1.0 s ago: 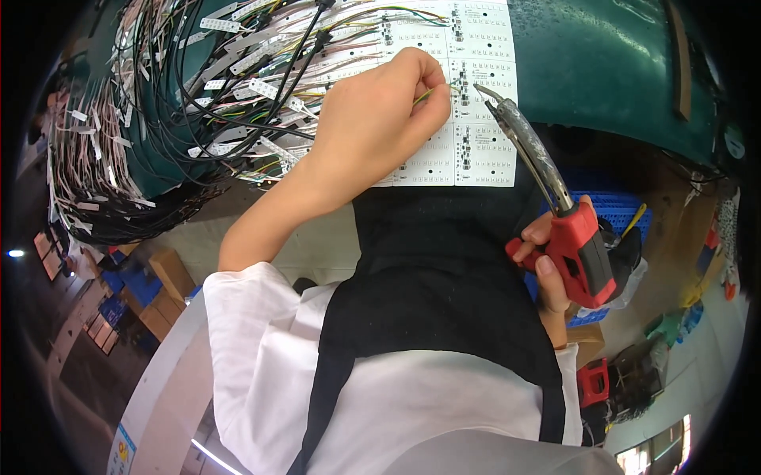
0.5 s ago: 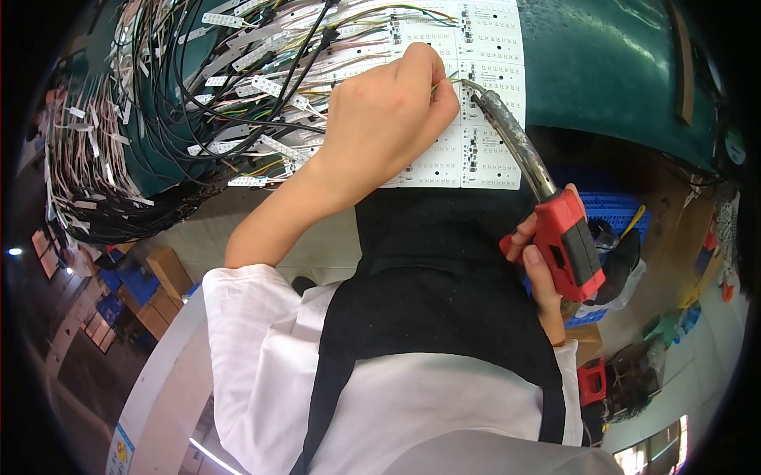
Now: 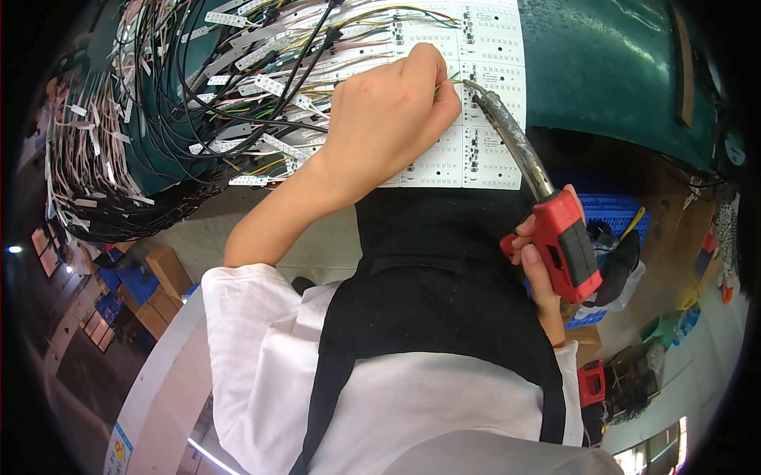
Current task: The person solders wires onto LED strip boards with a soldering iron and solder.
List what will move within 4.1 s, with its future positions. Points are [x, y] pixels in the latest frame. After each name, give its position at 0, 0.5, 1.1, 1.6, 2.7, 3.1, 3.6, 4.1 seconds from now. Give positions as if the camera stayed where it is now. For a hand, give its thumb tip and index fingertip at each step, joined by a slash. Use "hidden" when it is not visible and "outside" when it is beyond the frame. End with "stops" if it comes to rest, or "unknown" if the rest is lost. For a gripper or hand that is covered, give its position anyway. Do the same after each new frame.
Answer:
red soldering gun: [551, 209] [569, 214] [552, 215] [547, 215] [558, 207] [553, 205] [587, 209] [610, 183]
black cable with yellow and green wire ends: [447, 81] [447, 80] [434, 89] [434, 89] [458, 84] [391, 137] [399, 118] [398, 131]
left hand: [439, 85]/[431, 80] [439, 86]/[433, 77] [440, 89]/[442, 79] [442, 89]/[438, 80] [447, 85]/[443, 77] [445, 80]/[434, 73] [435, 72]/[427, 67] outside
right hand: [525, 244]/[554, 186] [539, 251]/[573, 186] [528, 252]/[555, 192] [526, 251]/[554, 194] [533, 247]/[558, 182] [526, 248]/[552, 181] [556, 249]/[590, 178] [581, 228]/[610, 168]

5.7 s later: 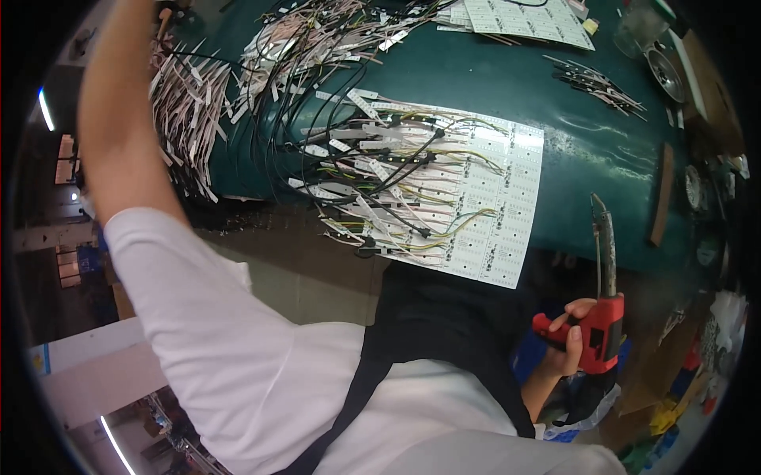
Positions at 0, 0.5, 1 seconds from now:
right hand: [578, 329]/[608, 289] [578, 333]/[605, 300] [568, 341]/[606, 298]

